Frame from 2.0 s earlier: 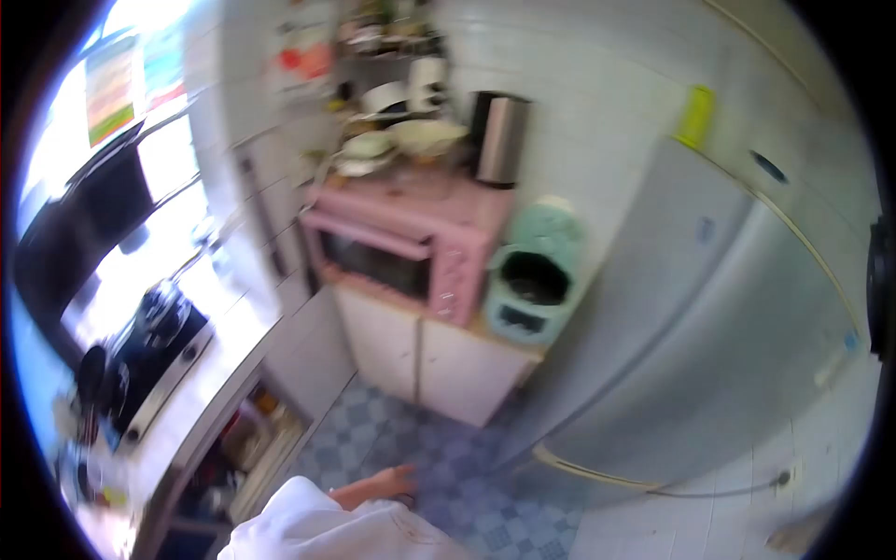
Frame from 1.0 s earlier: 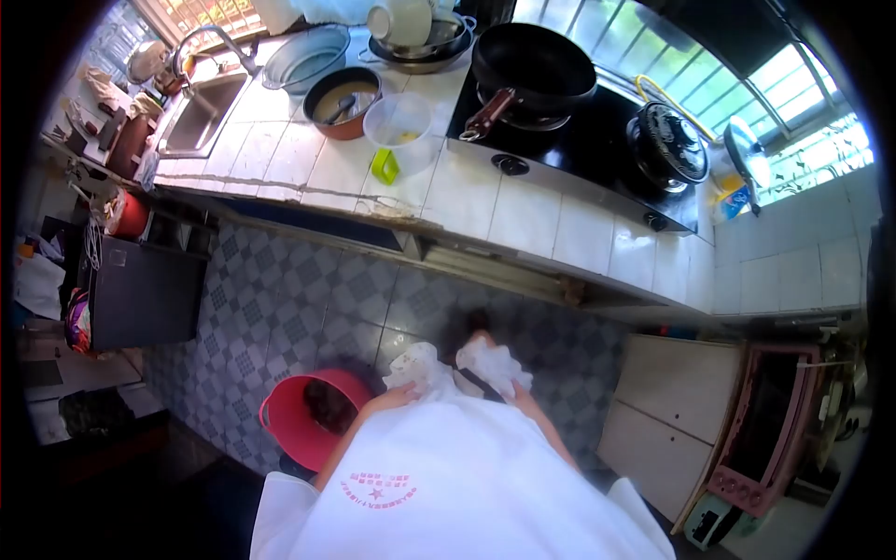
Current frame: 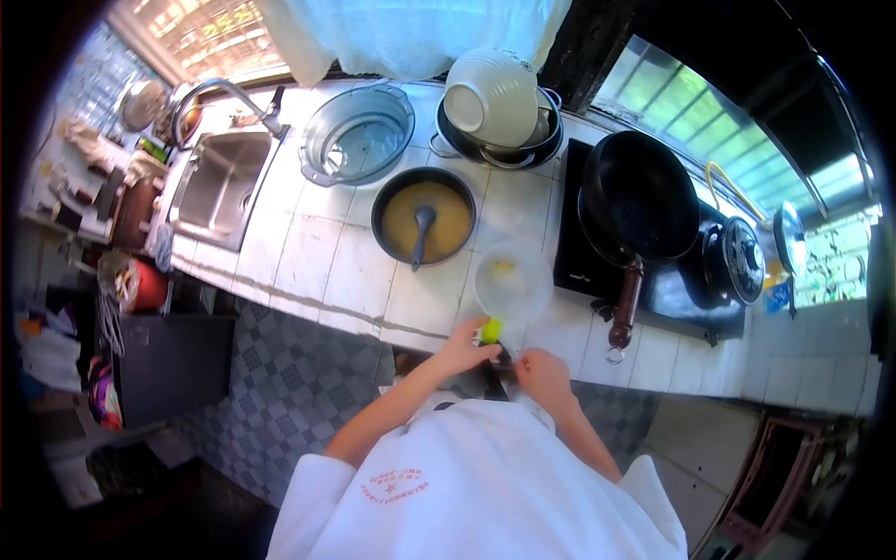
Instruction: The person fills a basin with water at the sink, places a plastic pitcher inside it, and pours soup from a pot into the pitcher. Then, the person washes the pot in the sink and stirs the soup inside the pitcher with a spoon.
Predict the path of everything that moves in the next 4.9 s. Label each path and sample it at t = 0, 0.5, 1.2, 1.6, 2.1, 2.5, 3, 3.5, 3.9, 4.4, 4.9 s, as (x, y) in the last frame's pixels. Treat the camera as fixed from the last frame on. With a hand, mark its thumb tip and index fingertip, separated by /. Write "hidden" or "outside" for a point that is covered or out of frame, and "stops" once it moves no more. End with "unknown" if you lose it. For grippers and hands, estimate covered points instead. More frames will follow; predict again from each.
clear plastic pitcher with green handle: (511, 287) (455, 317) (303, 253) (288, 245) (289, 240) (297, 236) (303, 247) (305, 248) (303, 248) (288, 246) (285, 249)
dark gray slotted spoon: (423, 231) (423, 231) (420, 215) (424, 216) (422, 219) (409, 225) (409, 254) (440, 210) (439, 246) (453, 224) (417, 228)
left hand: (499, 349)/(490, 323) (413, 351)/(422, 344) (280, 313)/(284, 294) (257, 304)/(263, 279) (254, 292)/(260, 268) (258, 286)/(266, 262) (266, 287)/(269, 277) (267, 292)/(266, 281) (267, 291)/(268, 280) (257, 292)/(258, 279) (253, 297)/(256, 283)
right hand: (520, 363)/(525, 364) (496, 385)/(504, 395) (404, 250)/(401, 235) (401, 233)/(408, 223) (407, 233)/(413, 222) (396, 237)/(400, 227) (403, 264)/(406, 256) (430, 220)/(435, 211) (437, 253)/(440, 250) (446, 231)/(450, 224) (408, 244)/(412, 235)

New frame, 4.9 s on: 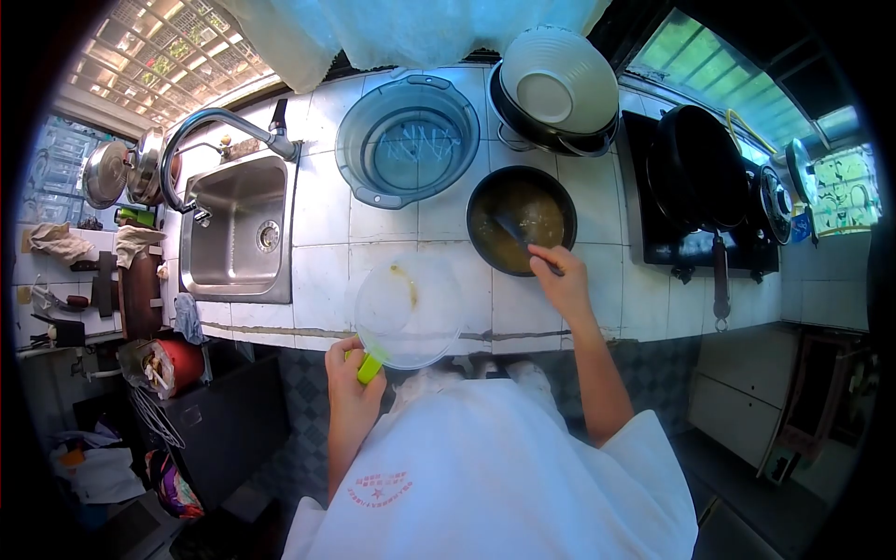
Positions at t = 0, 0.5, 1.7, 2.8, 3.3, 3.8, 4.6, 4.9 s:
clear plastic pitcher with green handle: (410, 309) (512, 334) (548, 319) stops
dark gray slotted spoon: (524, 238) (549, 242) (529, 238) stops
translucent blue-gray basin: (409, 141) (409, 141) (410, 142) (296, 213) (240, 221) (238, 210) (242, 225) (241, 226)
left hand: (376, 371)/(373, 354) (460, 369)/(466, 357) (401, 166)/(401, 163) (270, 217)/(279, 217) (247, 241)/(254, 248) (263, 240)/(269, 248) (281, 252)/(287, 255) (277, 253)/(284, 256)
right hand: (535, 262)/(534, 251) (563, 276)/(573, 244) (414, 294)/(419, 280) (351, 242)/(352, 254) (256, 223)/(271, 234) (220, 196)/(237, 199) (205, 215)/(210, 208) (207, 220)/(213, 216)

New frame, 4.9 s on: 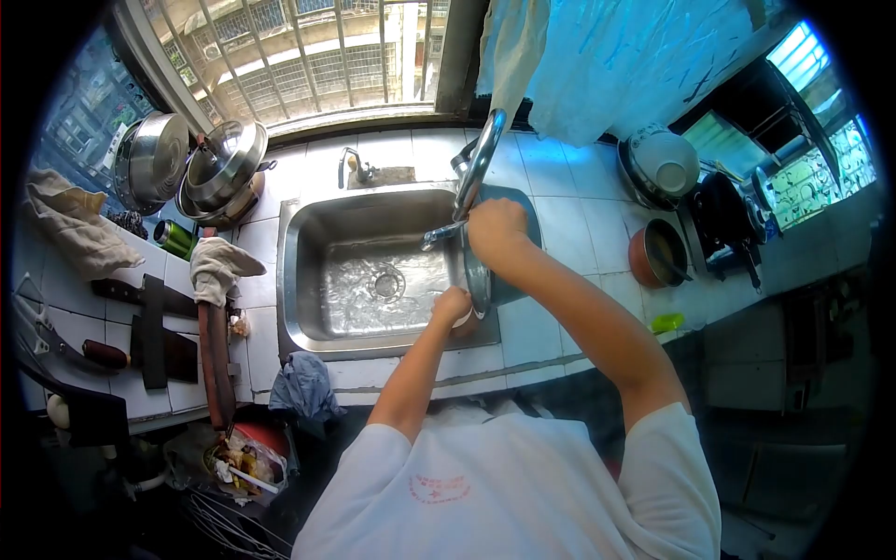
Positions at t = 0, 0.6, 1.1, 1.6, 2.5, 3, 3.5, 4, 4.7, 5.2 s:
translucent blue-gray basin: (497, 252) (440, 299) (428, 306) stops
black faucet lever: (462, 157) (471, 144) (479, 134) (478, 137) hidden hidden hidden hidden hidden hidden
left hand: (468, 294)/(465, 298) (391, 335)/(391, 340) (390, 354)/(392, 361) (391, 355)/(392, 363) (384, 346)/(382, 358) (391, 345)/(389, 353) stops
right hand: (487, 237)/(489, 234) (500, 221)/(510, 222) (471, 127)/(470, 136) (475, 130)/(472, 141) (495, 292)/(501, 289) stops

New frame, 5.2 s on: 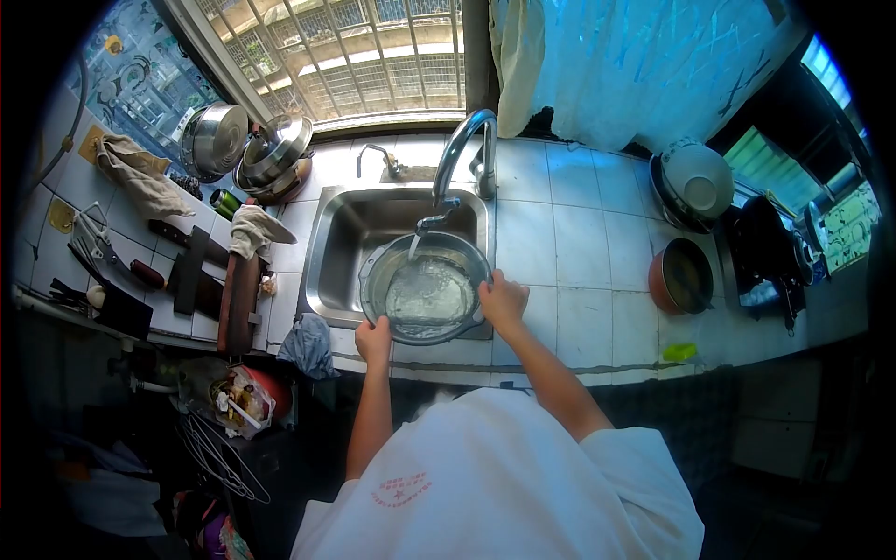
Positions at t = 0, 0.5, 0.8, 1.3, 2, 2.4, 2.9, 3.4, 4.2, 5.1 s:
black faucet lever: hidden hidden hidden hidden (494, 143) (478, 160) stops
right hand: (484, 284)/(494, 281) (485, 283)/(493, 280) (485, 283)/(493, 280) (483, 283)/(494, 281) (520, 168)/(503, 146) (510, 158)/(485, 142) (510, 150)/(489, 138) (500, 146)/(496, 142) (495, 144)/(493, 141) (492, 138)/(494, 143)

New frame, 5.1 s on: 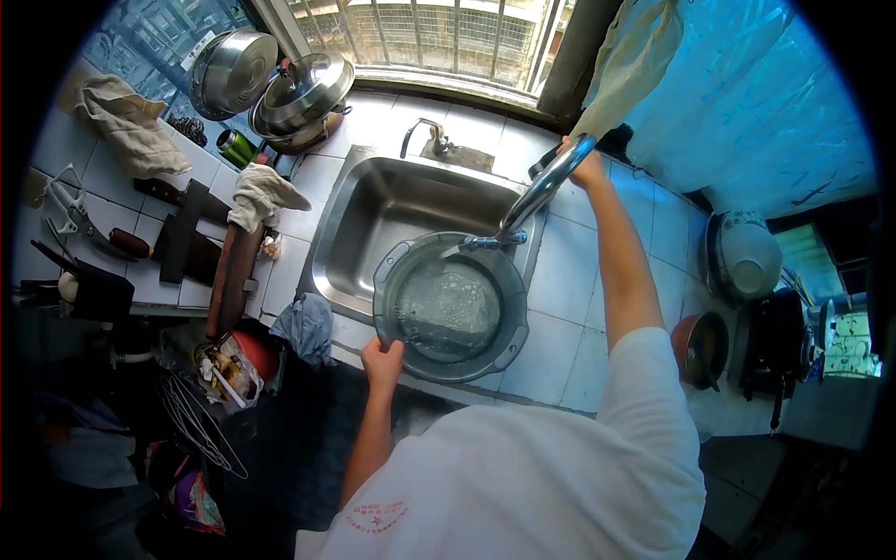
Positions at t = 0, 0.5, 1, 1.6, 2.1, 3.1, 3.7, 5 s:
clear plastic pitcher with green handle: (703, 413) (703, 413) (703, 413) (703, 413) (703, 413) (692, 411) (667, 424) (655, 395)
translucent blue-gray basin: (449, 307) (450, 306) (449, 305) (464, 310) (549, 323) (659, 305) stops
black faucet lever: (543, 164) (543, 163) (544, 162) (556, 162) (568, 163) stops
left hand: (396, 341)/(396, 347) (397, 342)/(396, 347) (396, 341)/(395, 347) (406, 344)/(404, 349) (477, 319)/(468, 327) (581, 318)/(578, 326) (640, 436)/(652, 424) (641, 425)/(641, 419)
right hand: (565, 146)/(564, 151) (563, 143)/(565, 152) (564, 150)/(565, 151) (587, 187)/(581, 174) (613, 430)/(624, 422) (727, 414)/(719, 408) (710, 420)/(693, 423) (720, 391)/(717, 394)

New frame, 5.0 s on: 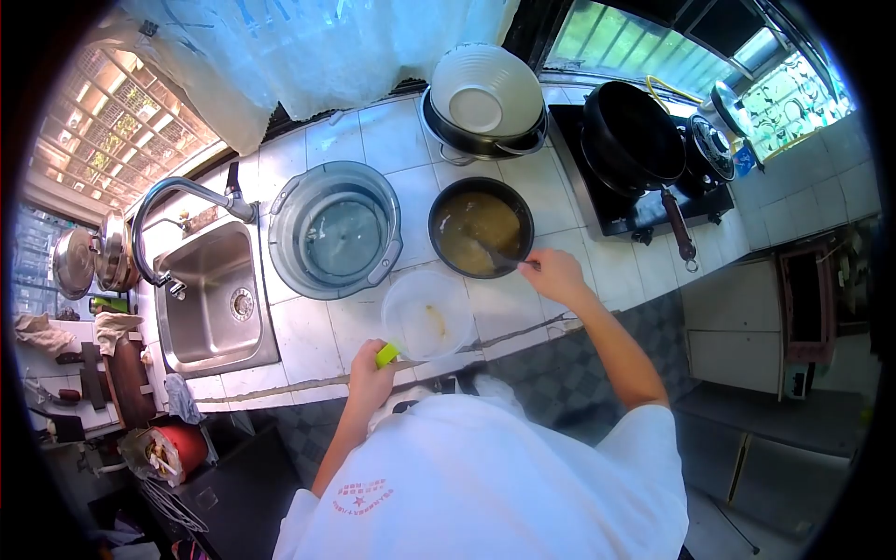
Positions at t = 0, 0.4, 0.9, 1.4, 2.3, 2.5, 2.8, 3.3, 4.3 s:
clear plastic pitcher with green handle: (427, 316) (429, 308) (435, 302) (441, 295) (438, 291) (440, 293) (441, 293) (431, 295) (445, 276)
dark gray slotted spoon: (501, 259) (508, 218) (492, 244) (490, 234) (475, 281) (494, 222) (511, 238) (473, 237) (480, 269)
left hand: (394, 364)/(392, 356) (400, 351)/(400, 343) (404, 344)/(402, 336) (416, 334)/(412, 326) (415, 330)/(412, 322) (413, 329)/(410, 321) (415, 330)/(410, 323) (406, 334)/(401, 325) (404, 336)/(414, 326)
right hand: (525, 263)/(531, 268) (535, 227)/(538, 224) (521, 240)/(521, 246) (542, 241)/(537, 249) (532, 276)/(532, 275) (544, 236)/(543, 239) (533, 239)/(536, 238) (522, 243)/(520, 247) (555, 291)/(551, 279)

